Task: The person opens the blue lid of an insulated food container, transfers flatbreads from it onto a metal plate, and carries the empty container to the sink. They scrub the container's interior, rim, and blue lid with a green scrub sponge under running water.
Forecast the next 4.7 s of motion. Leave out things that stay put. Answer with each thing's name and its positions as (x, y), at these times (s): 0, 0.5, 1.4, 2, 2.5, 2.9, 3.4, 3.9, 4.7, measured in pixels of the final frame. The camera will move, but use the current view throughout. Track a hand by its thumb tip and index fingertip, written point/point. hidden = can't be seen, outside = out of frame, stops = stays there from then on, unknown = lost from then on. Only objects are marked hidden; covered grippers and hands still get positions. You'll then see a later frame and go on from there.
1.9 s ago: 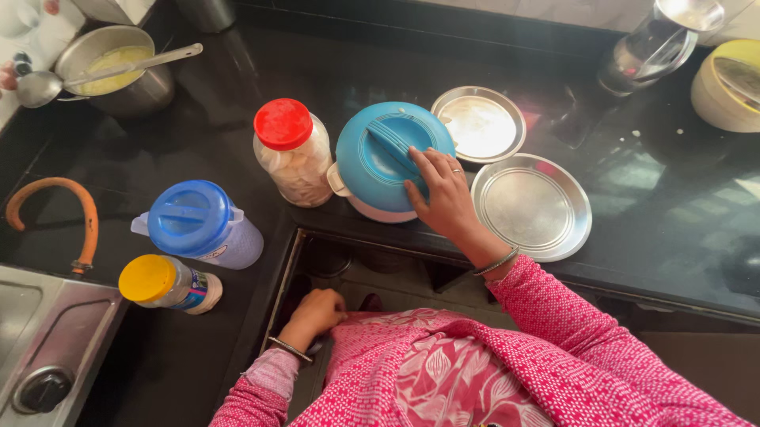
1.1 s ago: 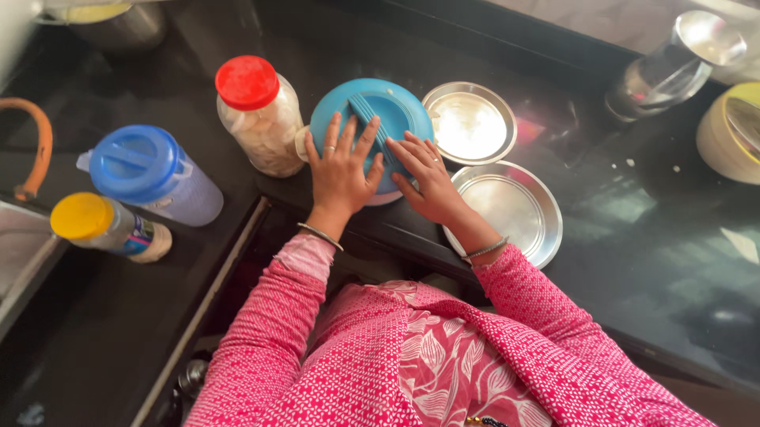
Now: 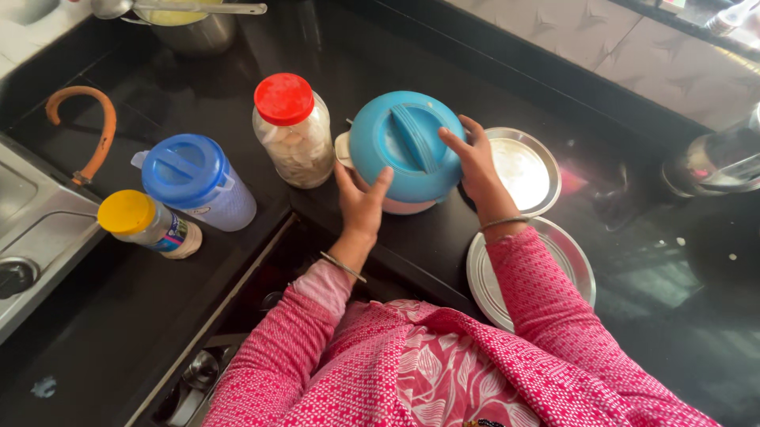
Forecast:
blue container lid: (406, 145) (426, 187) (410, 150) (411, 149) (429, 95) (455, 85) (456, 86) (454, 97) (455, 102)
white insulated food container: (401, 190) (417, 225) (411, 166) stops
pale wrinkled flatbread: hidden hidden hidden hidden (414, 183) (414, 183) (414, 183) (414, 183) (416, 163)
left hand: (388, 170)/(350, 147) (400, 218)/(367, 181) (405, 181)/(400, 154) (415, 185)/(405, 149) (430, 129)/(427, 93) (448, 126)/(447, 85) (444, 113)/(443, 88) (444, 110)/(447, 90) (387, 136)/(391, 131)
right hand: (445, 132)/(461, 119) (460, 186)/(480, 164) (413, 163)/(427, 147) (414, 157)/(423, 141) (433, 102)/(447, 85) (458, 86)/(472, 72) (463, 85)/(475, 72) (455, 100)/(462, 85) (400, 195)/(405, 185)

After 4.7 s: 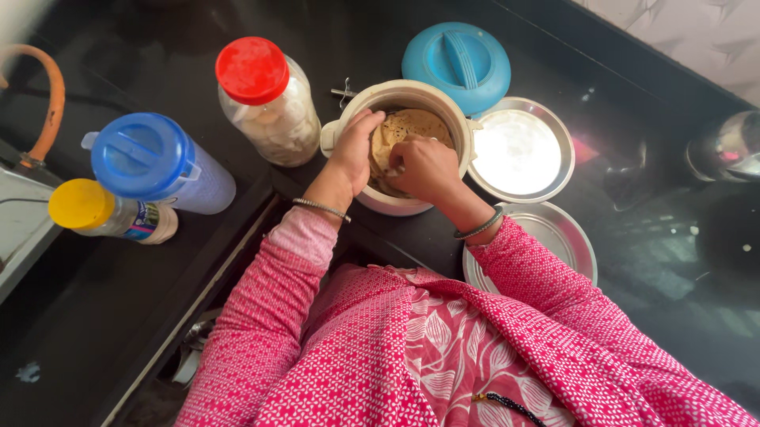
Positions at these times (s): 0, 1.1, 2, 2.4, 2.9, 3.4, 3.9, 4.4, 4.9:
pale wrinkled flatbread: (410, 140) (417, 134) (426, 127) (527, 199) (520, 261) (503, 263) stops
folded speckled flatbread: hidden hidden (415, 168) (415, 168) (415, 168) (415, 168) (404, 154) (406, 150) (408, 149)
left hand: (376, 112)/(382, 103) (384, 122)/(388, 115) (395, 131)/(412, 93) (495, 204)/(506, 171) (499, 260)/(514, 243) (401, 157)/(416, 132) (389, 140)/(383, 122) (381, 155)/(392, 149) (378, 140)/(381, 106)
right hand: (389, 180)/(396, 169) (432, 134)/(436, 121) (470, 127)/(481, 85) (551, 191)/(552, 163) (546, 256)/(551, 231) (466, 183)/(458, 164) (417, 172)/(413, 156) (424, 170)/(407, 118) (425, 147)/(414, 115)

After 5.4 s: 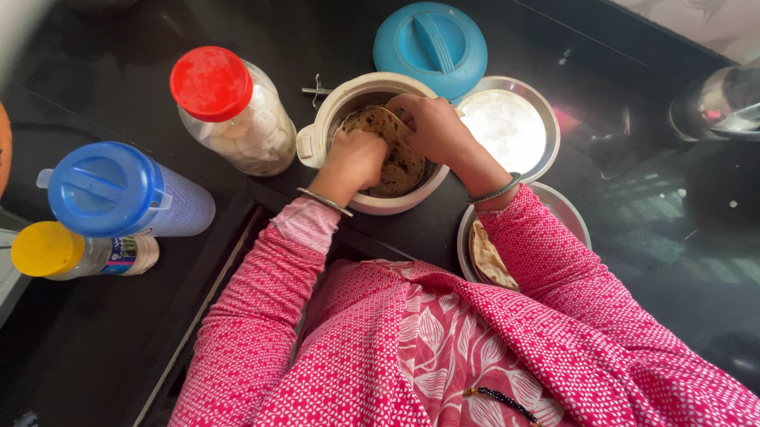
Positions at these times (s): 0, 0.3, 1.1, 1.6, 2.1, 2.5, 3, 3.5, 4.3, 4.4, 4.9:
folded speckled flatbread: (386, 147) (385, 146) (538, 247) (544, 256) (509, 259) (509, 259) (509, 259) (509, 259) hidden hidden hidden
round brown-spotted flatbread: hidden hidden (393, 155) (393, 155) (393, 155) (388, 155) (388, 159) (451, 124) (506, 234) (505, 241) (494, 247)
left hand: (371, 170)/(373, 161) (373, 139)/(363, 124) (493, 231)/(498, 225) (525, 218)/(528, 182) (363, 135)/(369, 124) (368, 132)/(366, 117) (373, 133)/(377, 121) (416, 141)/(425, 122) (379, 157)/(394, 126) (378, 159)/(393, 124) (363, 123)/(361, 106)
right hand: (409, 132)/(390, 105) (396, 126)/(392, 96) (522, 276)/(522, 272) (527, 286)/(530, 275) (450, 172)/(447, 163) (400, 136)/(376, 112) (401, 136)/(391, 122) (486, 115)/(477, 108) (487, 285)/(497, 268) (484, 264)/(496, 247) (409, 156)/(386, 138)

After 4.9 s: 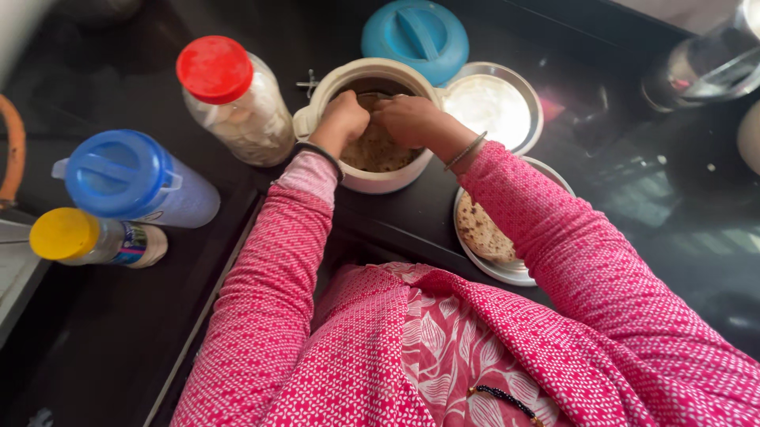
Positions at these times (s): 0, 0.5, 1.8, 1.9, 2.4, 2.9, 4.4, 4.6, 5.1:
flatbread with paper liner: (378, 142) (376, 141) (380, 136) (378, 132) (376, 124) (397, 95) (612, 176) (628, 175) (618, 177)
left hand: (357, 115)/(354, 101) (357, 122)/(358, 114) (356, 87)/(358, 87) (354, 104)/(359, 99) (366, 102)/(365, 91) (370, 78)/(364, 65) (585, 187)/(601, 165) (577, 184)/(582, 170) (405, 142)/(393, 147)
right hand: (402, 141)/(379, 126) (404, 126)/(401, 126) (387, 101)/(387, 101) (392, 116)/(394, 107) (393, 130)/(368, 87) (412, 68)/(399, 54) (625, 184)/(663, 163) (605, 157)/(621, 137) (442, 66)/(448, 55)

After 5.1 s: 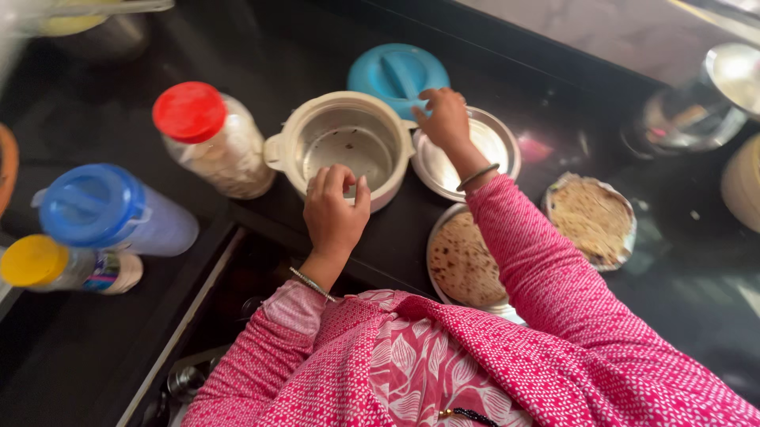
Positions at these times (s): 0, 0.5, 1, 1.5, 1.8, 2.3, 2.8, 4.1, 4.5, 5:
blue container lid: (398, 81) (396, 72) (431, 65) (254, 290) outside outside outside hidden outside outside
white insulated food container: (344, 152) (344, 152) (344, 215) outside outside outside outside hidden hidden hidden
left hand: (365, 181)/(353, 185) (349, 212)/(348, 197) (342, 299)/(323, 274) outside outside outside outside unknown
right hand: (414, 108)/(421, 98) (408, 74)/(423, 71) (448, 96)/(421, 78) (294, 301)/(285, 287) outside outside outside unknown

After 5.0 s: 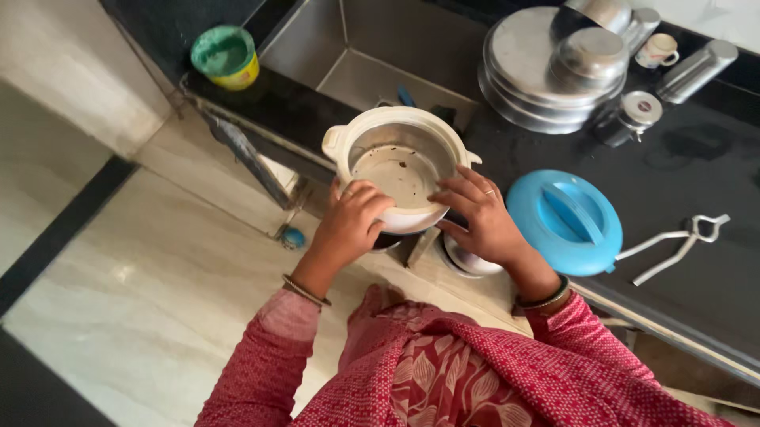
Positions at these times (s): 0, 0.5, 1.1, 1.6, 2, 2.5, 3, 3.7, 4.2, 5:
white insulated food container: (401, 170) (355, 86) (330, 39) (337, 10) (325, 9) (314, 59) (312, 67) (308, 53) (301, 46) (312, 42)
green scrub sponge: hidden (450, 144) (450, 144) (450, 144) (448, 141) (428, 108) (415, 130) (245, 52) (242, 79) (315, 108)
left hand: (384, 223)/(390, 205) (325, 99)/(294, 58) (292, 30)/(294, 9) (310, 12)/outside (297, 12)/outside (276, 48)/(272, 33) (273, 61)/(271, 49) (273, 65)/(258, 50) (270, 68)/(259, 44) (280, 20)/outside
right hand: (441, 228)/(433, 199) (388, 134)/(382, 114) (433, 93)/(436, 85) (449, 145)/(452, 148) (450, 118)/(449, 123) (425, 91)/(421, 85) (408, 111)/(408, 105) (239, 44)/(230, 39) (241, 64)/(227, 73) (314, 107)/(303, 106)

